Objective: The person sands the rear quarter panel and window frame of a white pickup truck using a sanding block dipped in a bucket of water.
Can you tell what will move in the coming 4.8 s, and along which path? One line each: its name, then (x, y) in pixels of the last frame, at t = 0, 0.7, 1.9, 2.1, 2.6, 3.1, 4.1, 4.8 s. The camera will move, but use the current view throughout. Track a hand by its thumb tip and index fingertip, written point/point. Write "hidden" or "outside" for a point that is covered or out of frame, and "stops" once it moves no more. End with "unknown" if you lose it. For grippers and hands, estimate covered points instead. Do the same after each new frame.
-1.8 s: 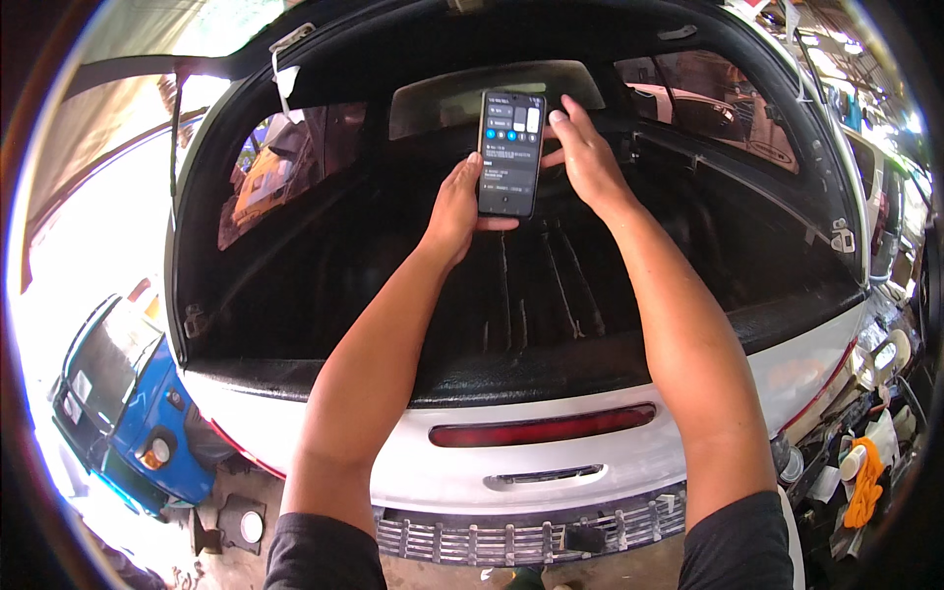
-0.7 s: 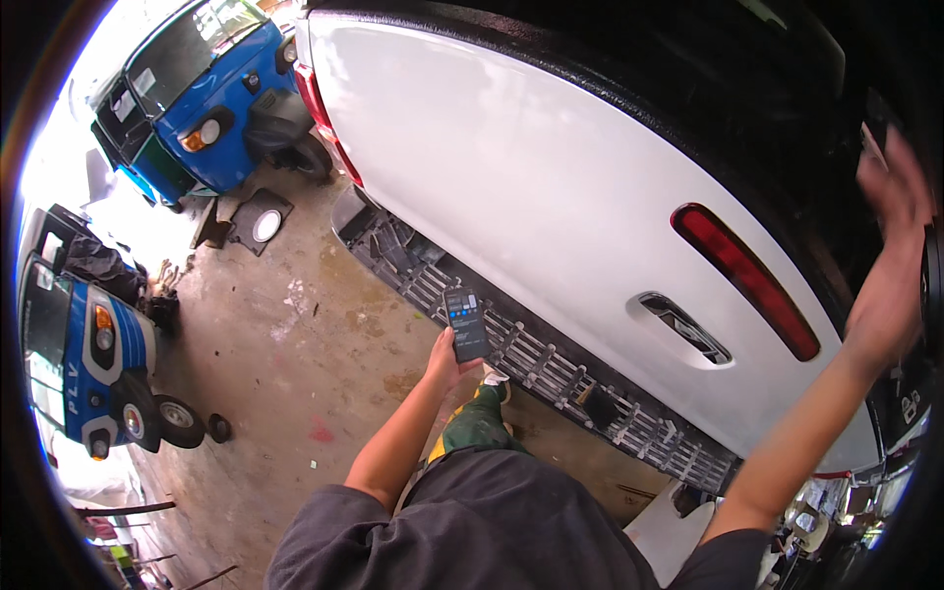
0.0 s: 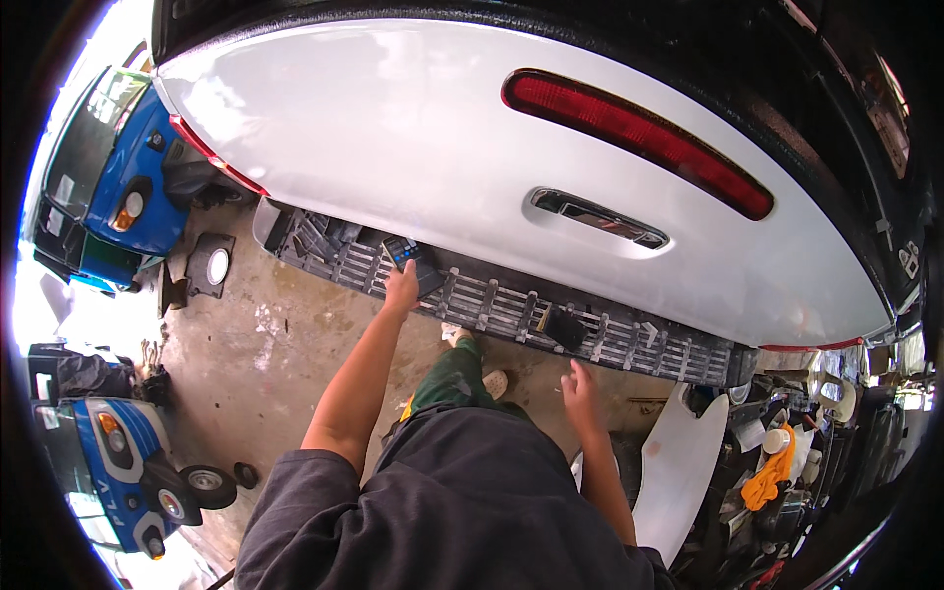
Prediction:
small folded black and tan sandpaper: (562, 327) (480, 335) (325, 236) (308, 242) (188, 204) (176, 179) (241, 134) (234, 254)
left hand: (404, 261)/(399, 271) (331, 389)/(332, 387) (230, 312)/(236, 311) (225, 284)/(231, 283) (210, 222)/(220, 214) (176, 191)/(184, 189) (243, 131)/(249, 133) (252, 174)/(257, 176)
right hand: (560, 377)/(568, 359) (487, 329)/(497, 324) (336, 249)/(339, 239) (322, 257)/(321, 248) (208, 214)/(209, 204) (195, 177)/(196, 180) (256, 154)/(258, 150) (233, 274)/(245, 282)

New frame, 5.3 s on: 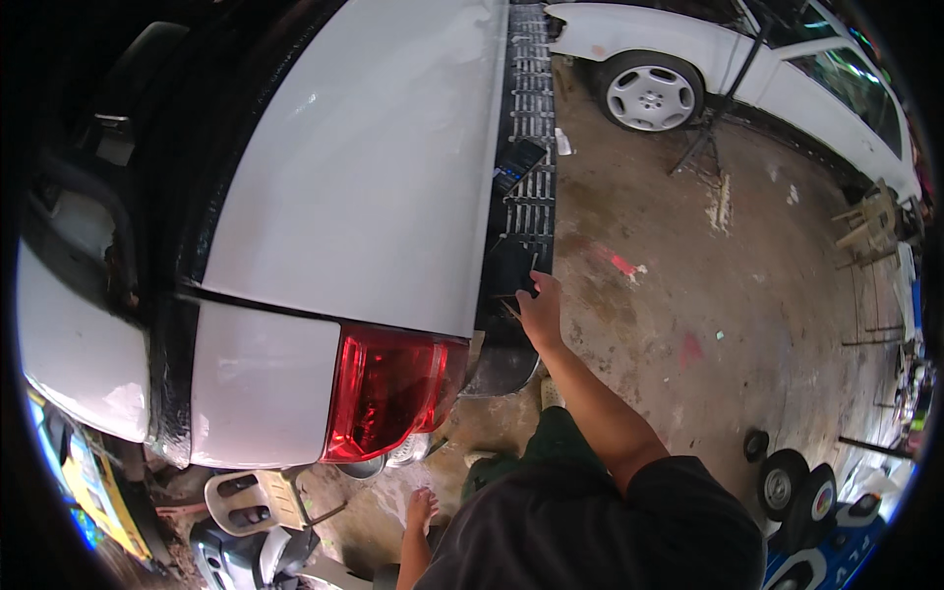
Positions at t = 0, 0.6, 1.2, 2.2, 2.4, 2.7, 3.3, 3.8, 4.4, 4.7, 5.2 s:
left hand: (428, 491)/(429, 488) (389, 469)/(392, 468) (368, 447)/(380, 447) (403, 434)/(414, 430) (395, 442)/(407, 438) (371, 447)/(385, 441) (345, 454)/(371, 440) (367, 450)/(370, 444) (375, 458)/(370, 451) (392, 456)/(372, 443) (393, 477)/(369, 461)
right hand: (526, 292)/(534, 271) (474, 437)/(466, 425) (380, 422)/(382, 413) (425, 413)/(434, 413) (401, 427)/(409, 424) (376, 432)/(383, 426) (374, 428)/(380, 427) (382, 433)/(384, 418) (382, 429)/(381, 418) (380, 447)/(377, 436) (581, 447)/(587, 439)

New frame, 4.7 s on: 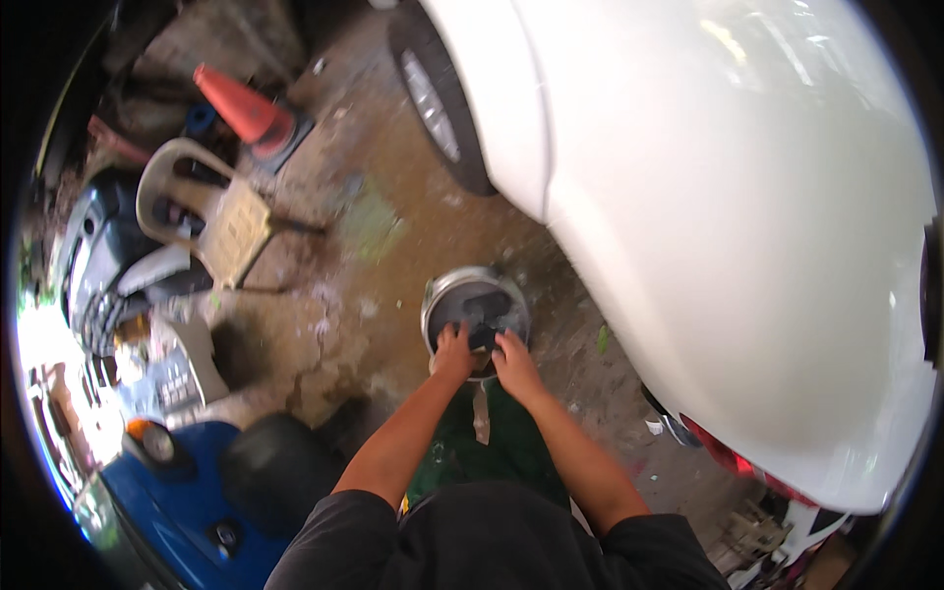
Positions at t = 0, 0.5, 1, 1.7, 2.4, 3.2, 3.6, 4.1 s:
left hand: (473, 358)/(465, 324) (455, 380)/(448, 340) (547, 411)/(536, 379) (657, 445)/(647, 435) (728, 467)/(725, 460) (715, 534)/(715, 528) (695, 583)/(695, 577) outside
right hand: (497, 352)/(500, 335) (581, 479)/(583, 475) (570, 523)/(571, 520) (585, 541)/(582, 540) (618, 526)/(612, 524) (645, 577)/(640, 576) (636, 589)/(632, 586) outside

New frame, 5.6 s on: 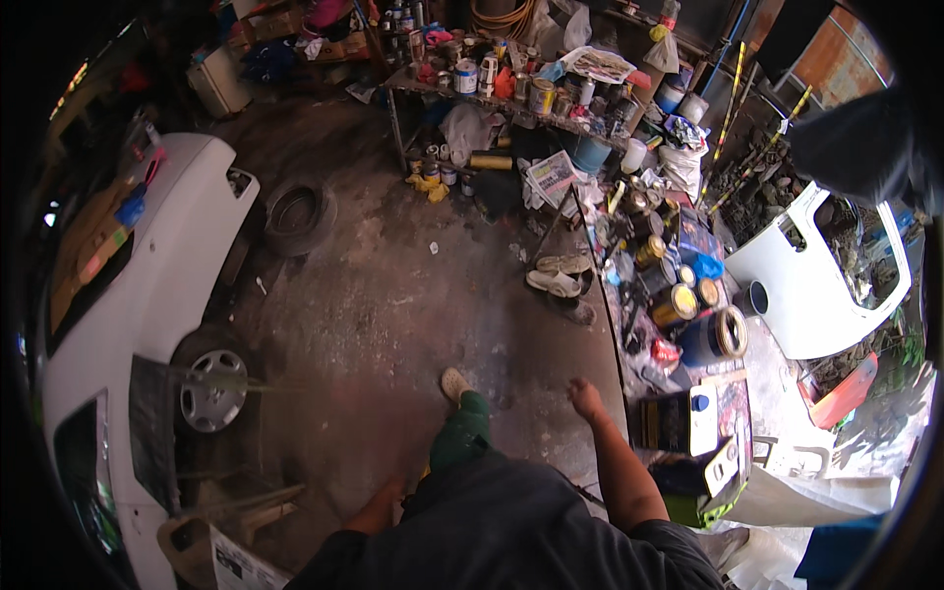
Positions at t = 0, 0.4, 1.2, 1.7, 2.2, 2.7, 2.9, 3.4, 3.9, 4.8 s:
rolled tan sandpaper sheet: hidden hidden hidden (467, 120) (467, 120) (489, 114) (486, 119) (497, 129) (511, 112) (510, 130)
left hand: (411, 471)/(410, 472) (408, 306)/(402, 309) (471, 241)/(449, 248) (465, 225)/(446, 227) (463, 224)/(447, 227) (465, 231)/(452, 232) (464, 230)/(451, 232) (466, 229)/(454, 231) (467, 231)/(455, 232) (462, 225)/(450, 226)
right hand: (568, 389)/(572, 385) (551, 374)/(555, 381) (524, 188)/(531, 191) (509, 162)/(511, 157) (518, 146)/(522, 144) (532, 135)/(533, 132) (527, 134)/(528, 132) (532, 140)/(534, 140) (523, 129)/(524, 124) (509, 150)/(507, 144)

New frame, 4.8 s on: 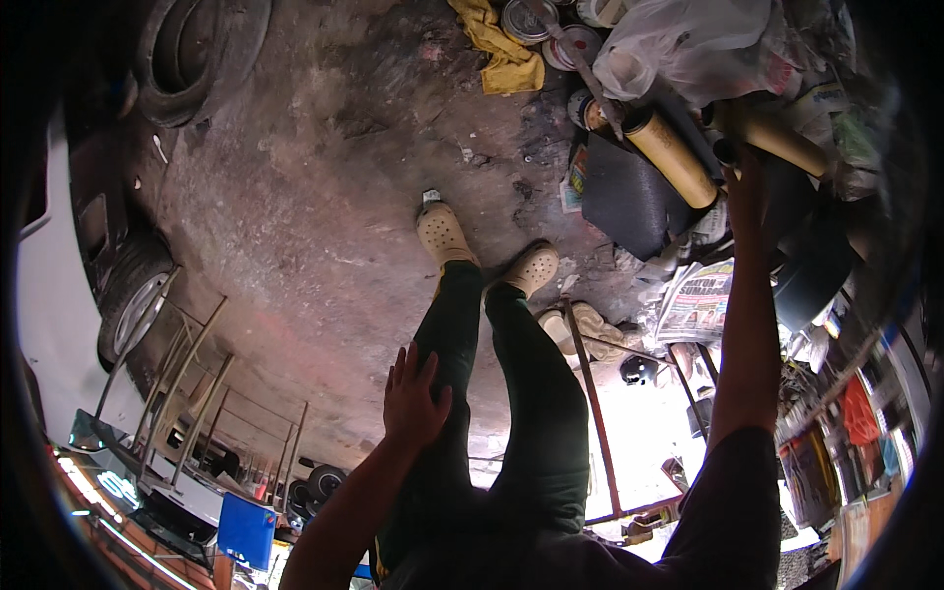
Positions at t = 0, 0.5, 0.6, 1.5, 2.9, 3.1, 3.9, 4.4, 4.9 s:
rolled tan sandpaper sheet: (726, 136) (633, 484) (581, 555) outside outside outside outside (777, 192) (764, 167)
left hand: (447, 390)/(432, 353) (483, 404)/(466, 366) (517, 450)/(502, 410) outside outside outside (424, 512)/(406, 471) (458, 399)/(435, 363) (456, 394)/(437, 359)
right hand: (725, 164)/(736, 142) (598, 417)/(622, 396) (571, 468)/(597, 443) outside outside outside (492, 528)/(510, 489) (759, 189)/(762, 177) (632, 217)/(663, 204)

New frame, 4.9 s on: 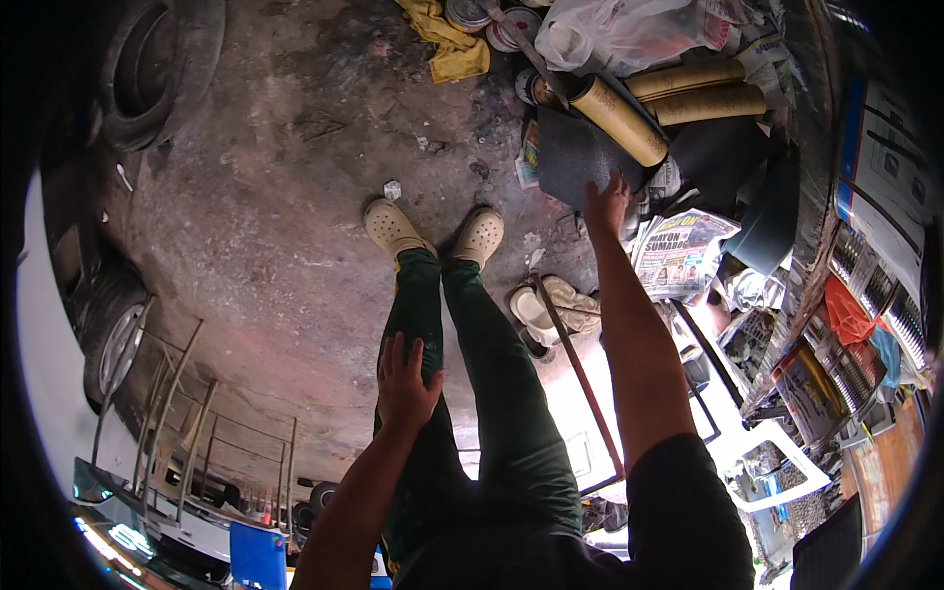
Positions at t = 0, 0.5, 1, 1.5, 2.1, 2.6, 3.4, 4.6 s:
thick roll of tan and black sandpaper: (619, 122) (630, 130) (629, 140) (540, 206) (543, 207) (712, 93) (707, 39) hidden
right hand: (588, 180)/(617, 165) (587, 124)/(616, 86) (622, 166)/(650, 146) (602, 205)/(593, 195) (599, 211)/(598, 198) (706, 116)/(733, 102) (612, 196)/(624, 186) (756, 145)/(770, 128)

